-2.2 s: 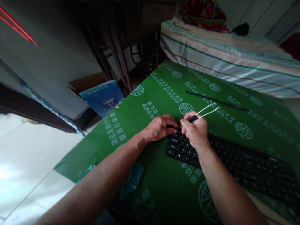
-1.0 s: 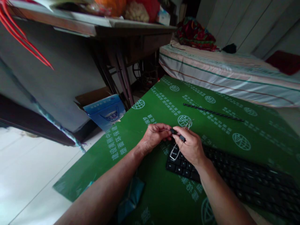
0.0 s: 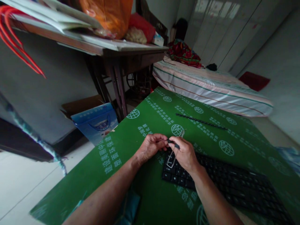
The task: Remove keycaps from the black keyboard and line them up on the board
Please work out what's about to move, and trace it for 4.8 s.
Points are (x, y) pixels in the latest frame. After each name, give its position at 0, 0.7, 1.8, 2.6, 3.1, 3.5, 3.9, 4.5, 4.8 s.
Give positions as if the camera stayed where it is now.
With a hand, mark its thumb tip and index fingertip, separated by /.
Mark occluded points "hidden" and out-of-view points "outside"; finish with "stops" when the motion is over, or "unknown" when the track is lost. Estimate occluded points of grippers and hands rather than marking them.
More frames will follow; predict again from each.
wire keycap puller with black handle: (177, 146) (181, 122) (179, 119) (179, 119) (180, 119) (181, 118) (197, 131) (193, 146) (193, 144)
black keycap: (168, 141) (177, 120) (175, 117) (175, 117) (175, 117) stops
right hand: (171, 144)/(168, 140) (177, 122)/(176, 120) (176, 119)/(175, 117) (176, 119)/(175, 117) (177, 119)/(176, 117) (177, 117)/(177, 115) (188, 126)/(183, 126) (181, 143)/(176, 146) (182, 143)/(179, 145)

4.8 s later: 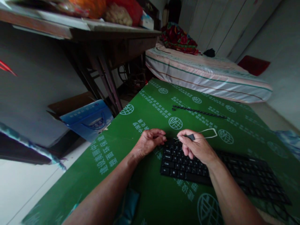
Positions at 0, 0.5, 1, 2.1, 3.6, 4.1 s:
wire keycap puller with black handle: (190, 137) (187, 134) (182, 136) (175, 139) (182, 141) (183, 141)
left hand: (167, 139)/(167, 136) (167, 140)/(166, 136) (167, 141)/(167, 138) (173, 149)/(177, 148) stops
right hand: (179, 138)/(177, 139) (179, 139)/(179, 141) (175, 141)/(175, 143) (172, 143)/(171, 148) (175, 143)/(175, 142) (175, 143)/(175, 142)

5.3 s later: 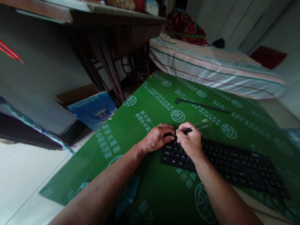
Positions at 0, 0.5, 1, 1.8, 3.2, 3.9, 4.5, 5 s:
wire keycap puller with black handle: (187, 131) (186, 130) (188, 130) (190, 129) (177, 133) (184, 108) (182, 106) (182, 106)
black keycap: hidden (174, 132) (173, 131) (170, 127) (168, 126) (179, 105) (178, 103) (177, 102)
left hand: (174, 138)/(178, 136) (172, 136)/(176, 135) (172, 133)/(174, 132) (169, 131)/(171, 127) (169, 130)/(168, 127) (164, 128)/(164, 128) stops
right hand: (177, 131)/(179, 131) (175, 129)/(178, 132) (176, 128)/(178, 131) (181, 124)/(177, 120) (171, 130)/(165, 127) (180, 107)/(179, 105) (179, 105)/(177, 103) (179, 104)/(177, 102)

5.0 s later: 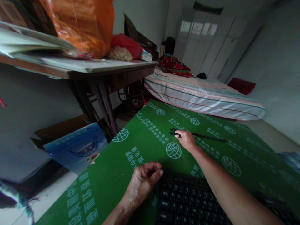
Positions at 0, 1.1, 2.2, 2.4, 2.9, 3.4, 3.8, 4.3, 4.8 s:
wire keycap puller with black handle: (180, 136) (180, 136) (202, 178) (200, 183) (192, 181) (186, 178) (189, 178) (188, 178) (190, 176)
left hand: (163, 172)/(163, 171) (163, 173)/(163, 171) (167, 174)/(166, 171) (167, 174)/(166, 172) (167, 175)/(166, 172) (167, 175)/(166, 172) (167, 175)/(166, 172) (167, 174)/(167, 172) (178, 191)/(185, 188)
right hand: (177, 135)/(175, 132) (177, 135)/(175, 132) (189, 172)/(179, 176) (185, 179)/(177, 183) (176, 184)/(177, 191) (174, 183)/(180, 196) (177, 182)/(180, 191) (180, 182)/(178, 183) (181, 183)/(178, 180)

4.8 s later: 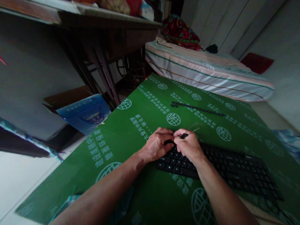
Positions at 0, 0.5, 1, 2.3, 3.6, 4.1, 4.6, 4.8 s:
wire keycap puller with black handle: (183, 136) (187, 135) (188, 134) (185, 141) (189, 116) (183, 108) stops
black keycap: hidden (174, 142) (174, 137) (171, 134) (183, 113) (178, 106) stops
left hand: (172, 145)/(178, 144) (174, 144)/(178, 143) (172, 141)/(178, 139) (170, 137)/(168, 134) (165, 132)/(164, 133) stops
right hand: (175, 140)/(173, 139) (177, 138)/(175, 137) (174, 134)/(173, 136) (171, 141)/(170, 134) (183, 116)/(182, 114) (179, 110)/(178, 108) stops

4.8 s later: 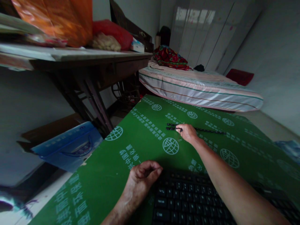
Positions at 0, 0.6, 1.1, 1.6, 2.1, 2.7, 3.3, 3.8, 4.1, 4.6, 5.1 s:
wire keycap puller with black handle: (181, 130) (181, 130) (181, 130) (182, 130) (205, 133) (209, 171) (197, 175) (192, 175) (193, 174) (191, 175) (188, 172)
left hand: (162, 170)/(162, 173) (163, 171)/(162, 172) (163, 170)/(162, 172) (162, 171)/(161, 172) (163, 170)/(162, 170) (165, 172)/(164, 172) (165, 172)/(165, 173) (166, 173)/(165, 173) (167, 174)/(166, 174) stops
right hand: (177, 130)/(175, 129) (177, 131)/(175, 129) (177, 131)/(175, 129) (177, 130)/(176, 127) (197, 127)/(191, 127) (191, 167)/(185, 169) (182, 178)/(181, 187) (180, 182)/(181, 192) (181, 184)/(180, 187) (180, 187)/(178, 186) (179, 184)/(179, 186)

